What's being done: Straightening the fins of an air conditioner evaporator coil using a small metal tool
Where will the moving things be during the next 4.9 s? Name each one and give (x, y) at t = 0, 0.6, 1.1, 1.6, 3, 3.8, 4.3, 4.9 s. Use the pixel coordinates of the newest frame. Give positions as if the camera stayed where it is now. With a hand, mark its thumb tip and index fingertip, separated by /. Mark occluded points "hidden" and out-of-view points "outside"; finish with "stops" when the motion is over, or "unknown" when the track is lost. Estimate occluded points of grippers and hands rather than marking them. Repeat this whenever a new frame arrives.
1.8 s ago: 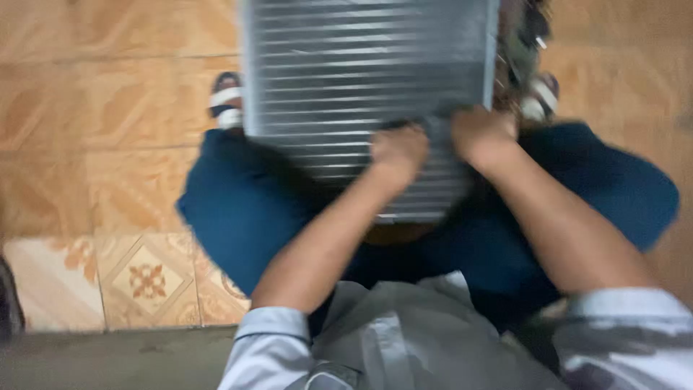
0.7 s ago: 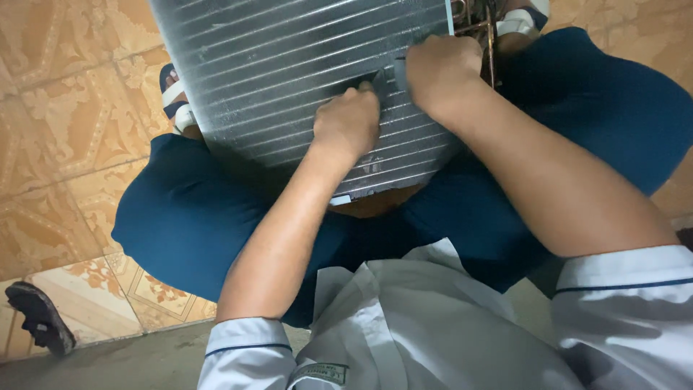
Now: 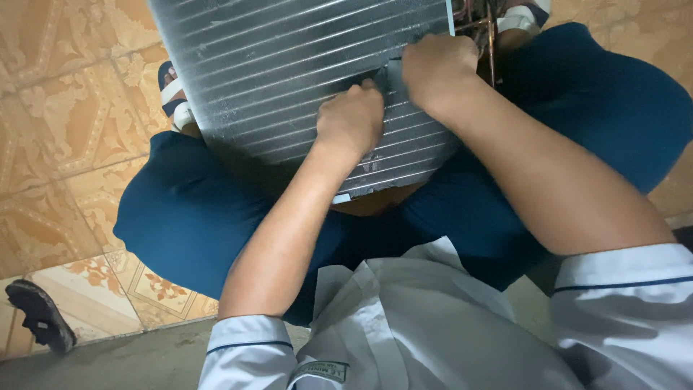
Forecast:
small dark grey metal plate tool: (380, 81) (436, 85) (434, 89) (438, 92) (441, 84) (443, 79) (441, 86) (441, 88)
thin grey metal blade: (396, 73) (451, 85) (451, 89) (459, 95) (461, 83) (460, 80) (458, 86) (456, 86)
left hand: (366, 115)/(361, 105) (415, 111)/(412, 108) (414, 116)/(417, 113) (414, 115)/(416, 107) (415, 111)/(418, 100) (416, 104)/(424, 78) (415, 113)/(416, 103) (417, 112)/(421, 104)
right hand: (429, 79)/(431, 72) (482, 94)/(484, 94) (479, 97)/(480, 100) (488, 108)/(491, 105) (490, 98)/(491, 89) (494, 88)/(491, 80) (488, 103)/(488, 101) (484, 100)/(486, 110)

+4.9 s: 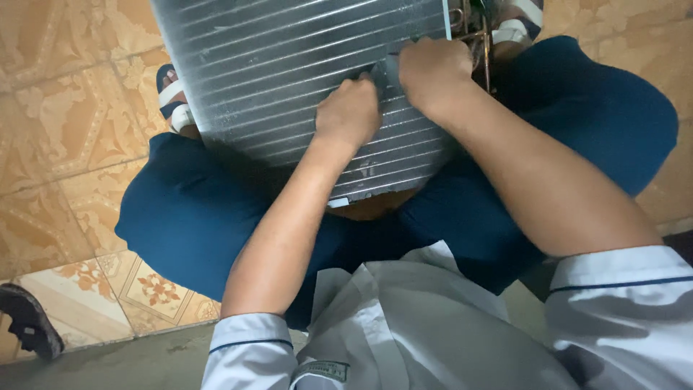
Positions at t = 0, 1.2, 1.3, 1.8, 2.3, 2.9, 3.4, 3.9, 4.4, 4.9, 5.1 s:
left hand: (364, 107)/(366, 98) (364, 107)/(365, 106) (360, 109)/(363, 110) (364, 114)/(364, 110) (369, 114)/(369, 111) (362, 112)/(363, 113) (367, 113)/(363, 114) (365, 112)/(364, 111) (370, 101)/(361, 107) (357, 97)/(357, 88) (360, 93)/(360, 90)

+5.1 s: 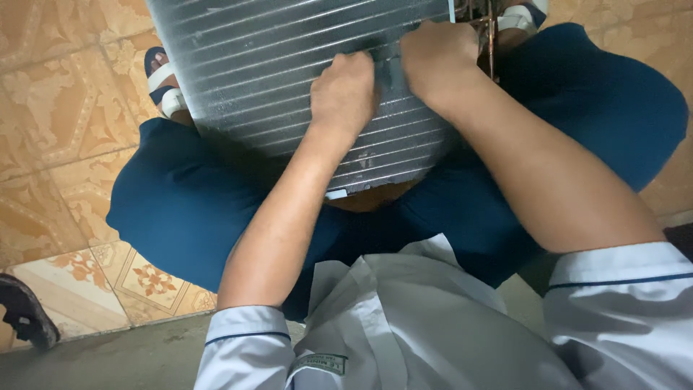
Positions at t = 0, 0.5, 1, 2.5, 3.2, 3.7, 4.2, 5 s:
thin grey metal blade: (397, 70) (397, 70) (398, 69) (399, 69) (398, 65) (398, 60) (389, 53) (397, 61)
left hand: (360, 81)/(360, 78) (364, 81)/(364, 77) (367, 89)/(364, 77) (359, 72)/(365, 56) (361, 76)/(372, 53) (379, 71)/(377, 52) (374, 67)/(382, 51) (373, 82)/(385, 85)
right hand: (427, 59)/(428, 62) (428, 57)/(429, 62) (432, 61)/(428, 57) (427, 60)/(436, 64) (426, 61)/(427, 55) (411, 69)/(408, 30) (395, 64)/(399, 58) (419, 69)/(420, 66)

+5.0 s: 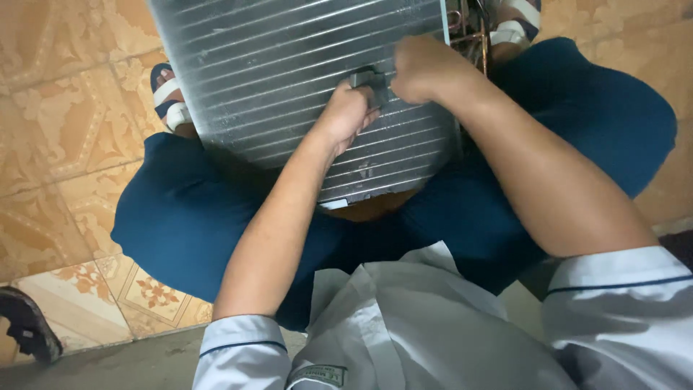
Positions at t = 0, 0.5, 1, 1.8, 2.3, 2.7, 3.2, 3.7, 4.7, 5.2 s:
left hand: (367, 95)/(379, 98) (367, 97)/(383, 92) (367, 93)/(380, 94) (365, 92)/(373, 78) (367, 88)/(382, 92) (368, 85)/(384, 86) (369, 94)/(376, 89) (373, 88)/(384, 82) (369, 89)/(388, 90) (370, 90)/(388, 91)
right hand: (411, 82)/(413, 80) (408, 82)/(405, 81) (407, 81)/(407, 82) (405, 81)/(411, 84) (402, 83)/(403, 93) (387, 85)/(387, 94) (399, 78)/(408, 78) (395, 80)/(406, 87) (401, 87)/(409, 92) (408, 93)/(412, 95)

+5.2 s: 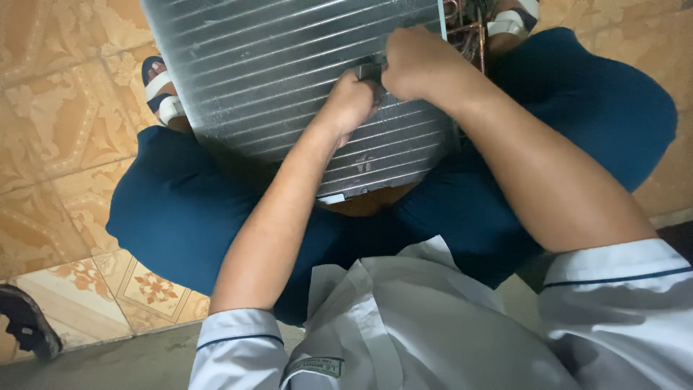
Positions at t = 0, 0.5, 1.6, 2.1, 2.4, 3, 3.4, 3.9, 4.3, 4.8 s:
right hand: (406, 85)/(410, 88) (408, 89)/(411, 92) (418, 97)/(416, 98) (422, 96)/(419, 96) (433, 88)/(425, 84) (415, 85)/(413, 83) (411, 79)/(413, 92) (428, 92)/(418, 82) stops

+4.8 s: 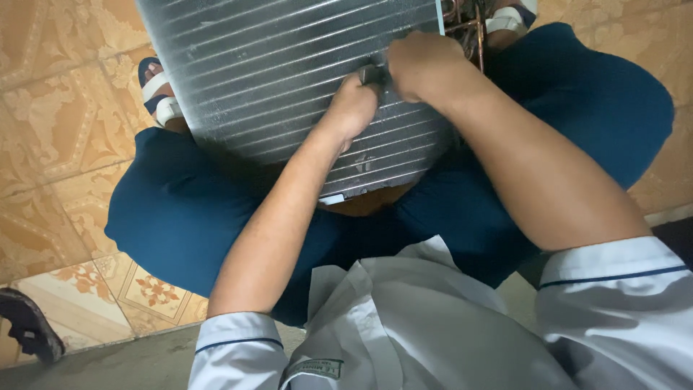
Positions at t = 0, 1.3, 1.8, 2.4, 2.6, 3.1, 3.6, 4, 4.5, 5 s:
right hand: (426, 90)/(418, 81) (422, 88)/(414, 81) (423, 85)/(417, 79) (423, 84)/(417, 78) (425, 82)/(419, 76) (423, 80)/(417, 76) (421, 79)/(417, 75) (421, 75)/(417, 72) (430, 88)/(422, 75) (424, 89)/(416, 77)

